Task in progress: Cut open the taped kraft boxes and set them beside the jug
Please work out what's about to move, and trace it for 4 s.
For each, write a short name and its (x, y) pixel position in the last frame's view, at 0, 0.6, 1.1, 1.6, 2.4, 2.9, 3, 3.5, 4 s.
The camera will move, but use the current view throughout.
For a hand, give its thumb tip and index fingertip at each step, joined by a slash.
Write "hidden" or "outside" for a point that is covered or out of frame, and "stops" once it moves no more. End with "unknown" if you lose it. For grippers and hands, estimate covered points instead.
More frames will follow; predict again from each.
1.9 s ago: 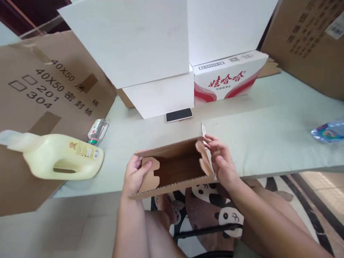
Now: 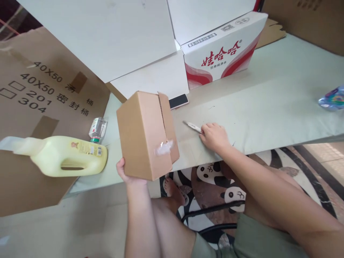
small kraft cardboard box: (147, 135) (151, 128) (153, 128) (152, 130) (158, 134) (159, 130) (159, 130) (157, 127) (178, 128)
white utility knife: (194, 128) (187, 137) (187, 136) (186, 140) (192, 145) (189, 141) (188, 139) (192, 137) (236, 144)
left hand: (119, 158)/(128, 148) (129, 149)/(137, 137) (133, 147)/(140, 138) (133, 149)/(138, 140) (137, 147)/(141, 142) (142, 146)/(147, 141) (143, 146)/(148, 141) (135, 148)/(145, 138) (155, 145)/(163, 140)
right hand: (200, 135)/(200, 133) (197, 142)/(188, 137) (198, 143)/(187, 136) (196, 147)/(185, 139) (202, 151)/(190, 145) (196, 148)/(187, 140) (195, 147)/(186, 139) (205, 145)/(195, 137) (207, 134)/(201, 131)

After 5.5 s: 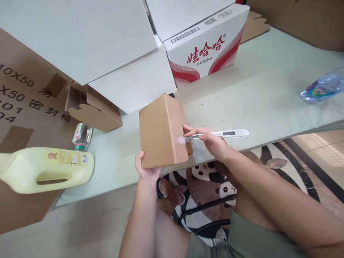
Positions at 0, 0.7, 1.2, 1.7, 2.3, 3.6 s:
small kraft cardboard box: (164, 132) (166, 129) (143, 126) (155, 122) (161, 122) (167, 131)
white utility knife: (220, 135) (228, 133) (192, 139) hidden hidden hidden
left hand: (143, 151)/(150, 143) (141, 149)/(153, 140) (135, 149)/(153, 138) (137, 149)/(143, 147) (150, 154)/(151, 154) unknown
right hand: (198, 138)/(187, 138) (205, 123)/(204, 128) (199, 135)/(192, 127) (192, 130)/(190, 122) (182, 138)/(182, 129) (193, 120)/(187, 122)

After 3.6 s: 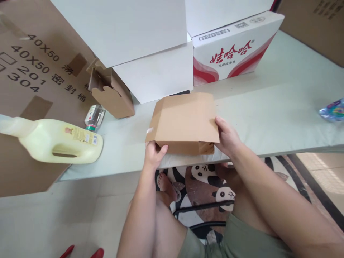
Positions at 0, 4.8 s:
small kraft cardboard box: (184, 123) (166, 140)
right hand: (213, 116)/(204, 118) (202, 127)/(205, 121)

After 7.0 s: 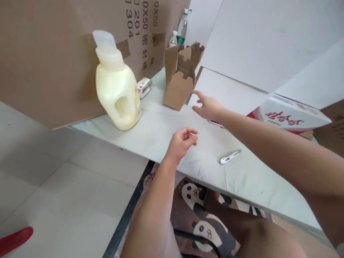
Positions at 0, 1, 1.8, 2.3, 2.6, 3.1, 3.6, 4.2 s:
small kraft cardboard box: (179, 85) (179, 85) (190, 103) (233, 156) (224, 156) (239, 161) (235, 159) (218, 144)
left hand: (199, 138)/(197, 135) (200, 132)/(199, 134) (168, 127)/(169, 131) (210, 142)/(212, 133) (209, 143)/(203, 133) (225, 143)/(221, 140) (230, 148)/(222, 146) (206, 135)/(199, 135)
right hand: (195, 109)/(193, 93) (198, 103)/(196, 87) (214, 117)/(211, 104) (267, 152)/(259, 144) (256, 156)/(261, 145) (320, 201)/(282, 156) (277, 171)/(275, 166) (270, 164)/(253, 148)

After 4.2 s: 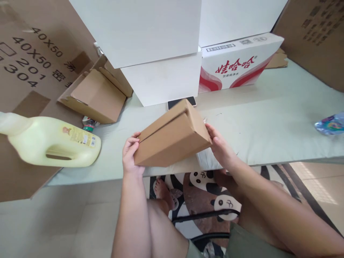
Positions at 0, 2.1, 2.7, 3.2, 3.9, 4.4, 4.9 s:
small kraft cardboard box: (172, 136) (188, 126) (184, 134) (180, 139) (181, 138) (179, 137) (178, 137)
left hand: (140, 142)/(137, 144) (164, 135)/(171, 135) unknown
right hand: (212, 135)/(204, 122) (206, 142)/(204, 123) unknown

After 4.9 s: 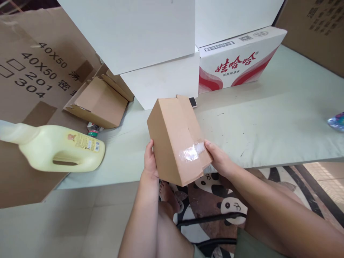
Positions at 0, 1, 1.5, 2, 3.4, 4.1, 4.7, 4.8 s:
white utility knife: hidden hidden hidden (206, 137) (212, 137) (202, 130) (196, 139) (200, 136)
small kraft cardboard box: (178, 140) (175, 142) (168, 135) (172, 127) stops
left hand: (154, 139)/(168, 140) (147, 142)/(160, 139) (142, 139)/(158, 134) (160, 140)/(164, 134) (150, 144)/(146, 134) (169, 146)/(165, 130) (175, 146)/(172, 137) (170, 143)/(169, 136)
right hand: (203, 140)/(190, 145) (205, 142)/(190, 145) (200, 150)/(187, 144) (200, 154)/(195, 134) (207, 137)/(201, 126) (193, 141)/(190, 122) (190, 153)/(181, 142) (193, 149)/(185, 136)

